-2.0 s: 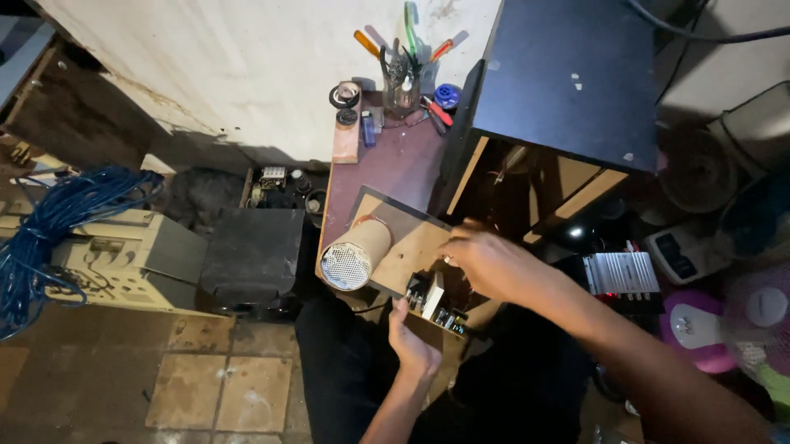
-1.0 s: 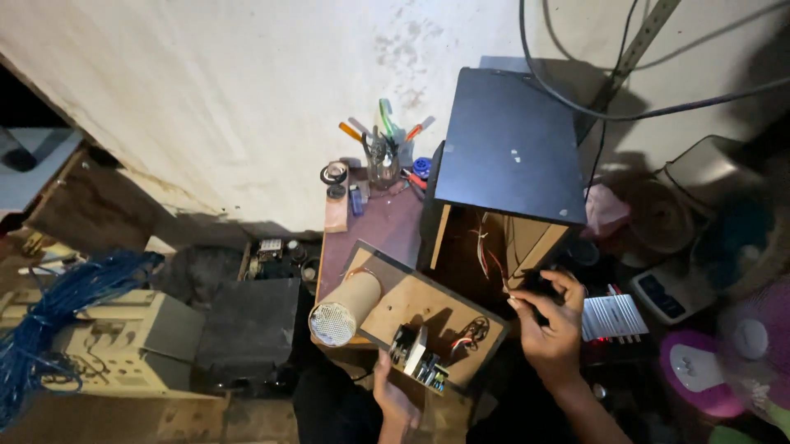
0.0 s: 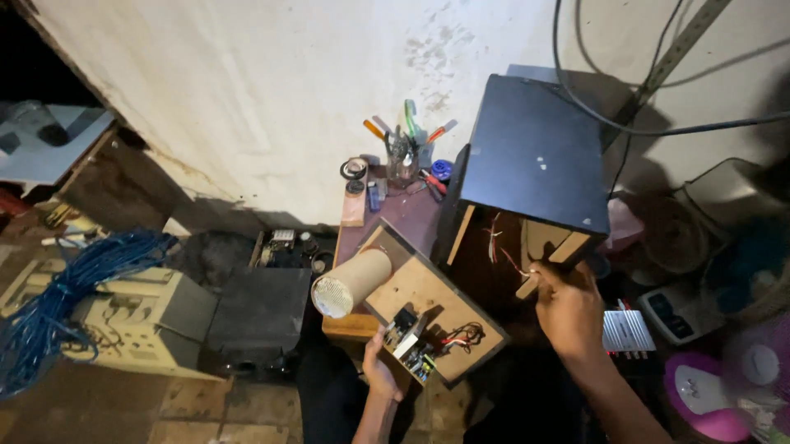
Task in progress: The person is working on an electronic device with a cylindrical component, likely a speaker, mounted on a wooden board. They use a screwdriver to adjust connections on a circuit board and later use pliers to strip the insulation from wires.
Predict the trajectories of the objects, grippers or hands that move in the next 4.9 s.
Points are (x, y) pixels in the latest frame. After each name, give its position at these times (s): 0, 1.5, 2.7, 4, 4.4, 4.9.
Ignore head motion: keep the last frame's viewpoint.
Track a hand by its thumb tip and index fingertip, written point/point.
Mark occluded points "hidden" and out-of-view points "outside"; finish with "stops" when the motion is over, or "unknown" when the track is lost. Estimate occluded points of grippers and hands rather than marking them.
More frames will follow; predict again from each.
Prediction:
wooden panel with cardboard tube and circuit board: (417, 296) (410, 297) (369, 324) hidden (369, 306) (391, 307)
black-handled pliers: (396, 146) (396, 146) (396, 146) (392, 111) (342, 129) (467, 297)
left hand: (379, 336)/(387, 321) (377, 337)/(379, 306) (337, 370)/(337, 352) unknown
right hand: (544, 278)/(534, 266) (436, 300)/(428, 296) (407, 276)/(400, 263) (394, 123)/(402, 109) (353, 130)/(357, 131) (483, 297)/(479, 292)

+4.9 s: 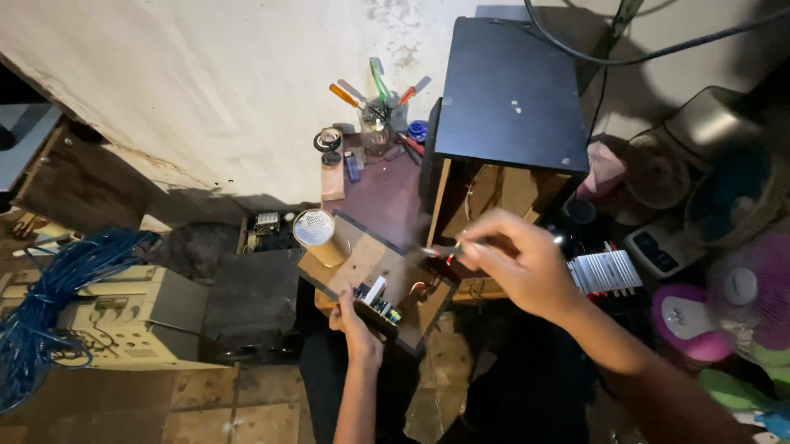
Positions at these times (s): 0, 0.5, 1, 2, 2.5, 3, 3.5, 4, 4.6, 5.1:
black-handled pliers: (449, 252) (501, 296) (495, 293) (496, 310) (506, 320) (506, 288) (497, 279) (490, 278) (485, 268) (480, 263)
left hand: (345, 288)/(346, 299) (349, 279)/(346, 283) (347, 278)/(342, 292) (466, 295)/(467, 291) (496, 290)/(499, 302) (443, 264)/(445, 262) (460, 249)/(459, 252) (463, 243)/(461, 243) (454, 253)/(457, 255) (446, 246)/(447, 234)
right hand: (465, 250)/(461, 246) (534, 301)/(530, 295) (529, 303)/(525, 296) (519, 336)/(523, 329) (520, 326)/(489, 314) (509, 303)/(498, 301) (502, 296)/(495, 272) (497, 299)/(493, 282) (483, 279)/(476, 263) (478, 274)/(470, 258)

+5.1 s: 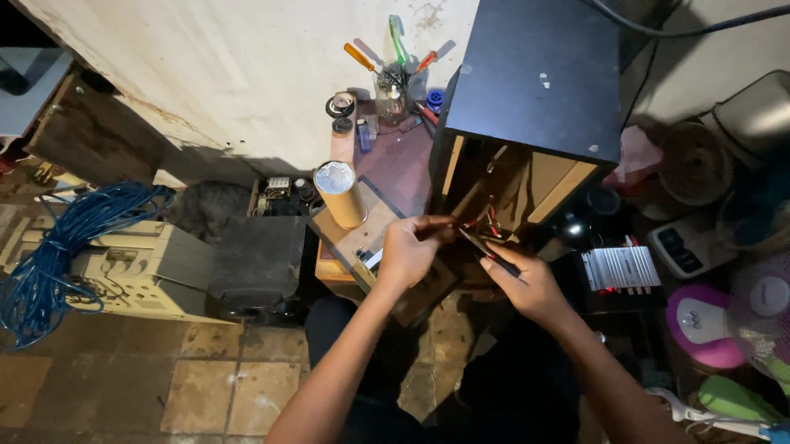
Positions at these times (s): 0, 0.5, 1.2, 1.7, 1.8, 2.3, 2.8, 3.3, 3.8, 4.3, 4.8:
wooden panel with cardboard tube and circuit board: (374, 234) (374, 234) (374, 234) (374, 234) (374, 234) (374, 234) (374, 234) (378, 245) (390, 258) (399, 241) (407, 245)
black-handled pliers: (486, 250) (482, 248) (478, 247) (473, 244) (473, 243) (473, 242) (469, 242) (462, 243) (470, 242) (470, 248) (470, 253)
red and cream sleeved cable with white connector: (475, 222) (470, 224) (465, 225) (464, 224) (465, 222) (465, 224) (463, 221) (459, 220) (463, 221) stops
left hand: (452, 230)/(455, 217) (444, 228)/(450, 217) (441, 227)/(448, 214) (446, 227)/(449, 218) (442, 223)/(447, 218) (443, 225)/(444, 218) (342, 250)/(331, 254) (370, 250)/(346, 271) (365, 282)/(359, 271) (344, 274)/(365, 267) (351, 290)/(375, 277)
right hand: (483, 262)/(477, 244) (483, 264)/(483, 236) (482, 264)/(480, 247) (472, 256)/(465, 239) (472, 254)/(465, 238) (470, 255)/(466, 242) (474, 257)/(474, 242) (464, 256)/(465, 239) (473, 257)/(471, 239) (472, 264)/(468, 241) (472, 267)/(470, 243)

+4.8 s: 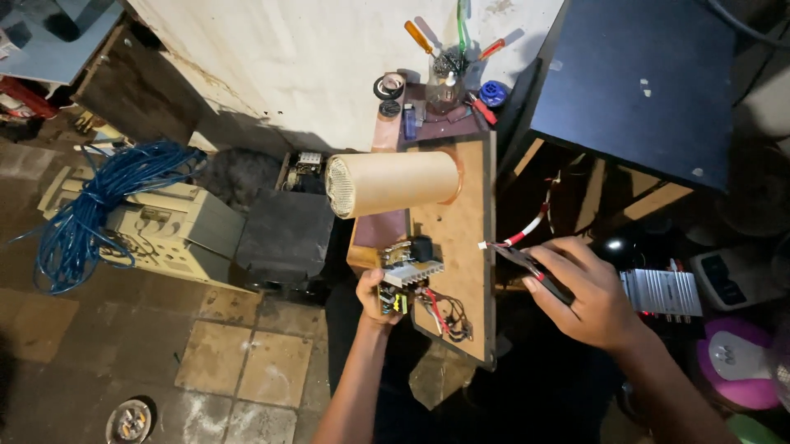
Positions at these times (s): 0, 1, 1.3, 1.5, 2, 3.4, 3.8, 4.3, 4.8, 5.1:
wooden panel with cardboard tube and circuit board: (442, 241) (446, 243) (449, 268) (459, 272) (462, 259) (442, 251) (442, 254) (443, 251) (438, 263) (416, 245)
black-handled pliers: (523, 263) (484, 269) (498, 281) (511, 283) (509, 288) (534, 268) (539, 269) (544, 273) (543, 261) (529, 255)
red and cream sleeved cable with white connector: (528, 228) (494, 230) (509, 244) (516, 245) (510, 252) (524, 232) (534, 231) (533, 231) (527, 226) (515, 236)
left hand: (380, 279)/(405, 268) (385, 277)/(410, 273) (411, 320)/(436, 308) (437, 338)/(439, 295) (476, 332)/(447, 281) (457, 343)/(450, 317) (437, 334)/(407, 307) (452, 345)/(451, 330) (425, 329)/(410, 281) (409, 287)/(393, 259)
right hand: (523, 278)/(524, 252) (496, 285)/(490, 261) (515, 297)/(511, 273) (525, 300)/(518, 272) (526, 303)/(515, 283) (545, 286)/(530, 256) (548, 291)/(538, 260) (552, 292)/(545, 261) (552, 273)/(549, 251) (540, 272)/(532, 255)

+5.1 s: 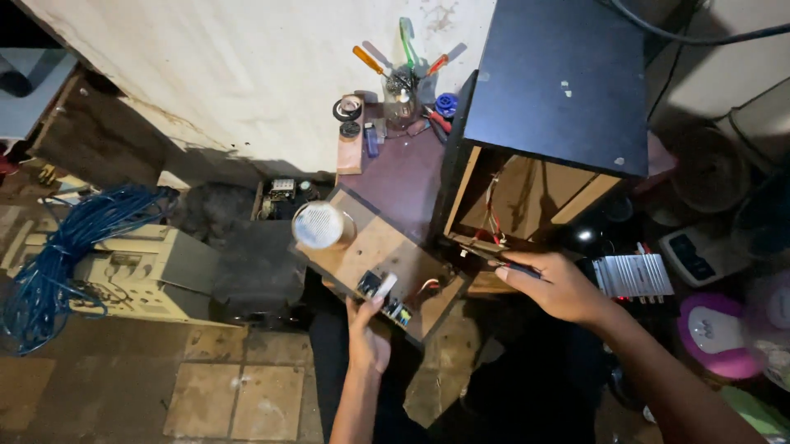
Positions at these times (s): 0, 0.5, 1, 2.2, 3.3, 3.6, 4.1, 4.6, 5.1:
wooden panel with cardboard tube and circuit board: (383, 259) (388, 253) (389, 251) (385, 248) (385, 248) (387, 252) (386, 258) (395, 258) (416, 260)
black-handled pliers: (491, 257) (491, 258) (483, 255) (483, 250) (484, 253) (478, 261) (487, 268) (476, 282) (484, 302)
red and cream sleeved cable with white connector: (475, 239) (476, 238) (472, 233) (469, 227) (470, 222) (467, 224) (471, 229) (467, 237) (469, 253)
left hand: (381, 301)/(365, 276) (385, 257)/(361, 265) (365, 267)/(343, 280) (441, 239)/(439, 238) (360, 267)/(350, 275) (370, 231)/(353, 258) (378, 264)/(352, 278) (402, 319)/(372, 291) (463, 351)/(443, 335)
right hand: (502, 272)/(495, 256) (495, 280)/(492, 264) (484, 269)/(481, 276) (486, 270)/(481, 250) (495, 271)/(491, 256) (488, 278)/(483, 266) (500, 284)/(492, 270) (482, 295)/(471, 276) (490, 310)/(484, 295)

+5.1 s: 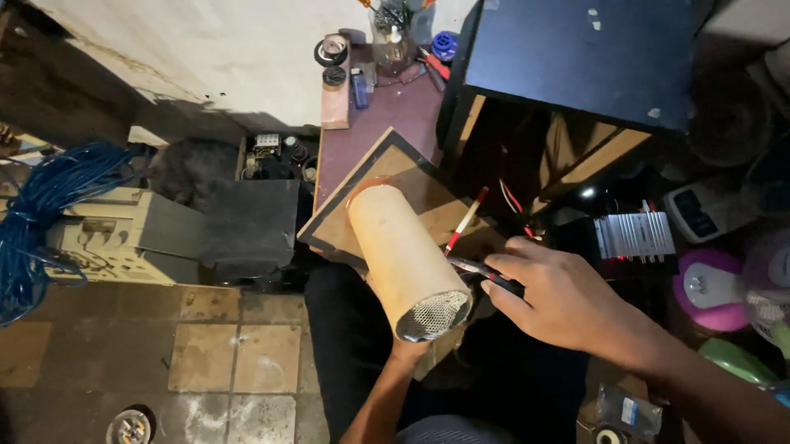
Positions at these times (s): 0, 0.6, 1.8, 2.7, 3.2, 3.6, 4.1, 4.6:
red and cream sleeved cable with white connector: (467, 218) (472, 216) (487, 202) stops
left hand: (458, 314)/(438, 298) (471, 304)/(456, 285) (440, 291)/(420, 280) (469, 282)/(452, 272) (464, 284)/(450, 273) (460, 283)/(457, 272) (468, 285)/(454, 270) (459, 290)/(440, 279)
right hand: (488, 281)/(482, 264) (477, 281)/(488, 269) (483, 280)/(493, 283) (468, 306)/(472, 268) (460, 284)/(468, 270) (462, 276)/(472, 276) (462, 274)/(473, 270) (461, 281)/(471, 269)

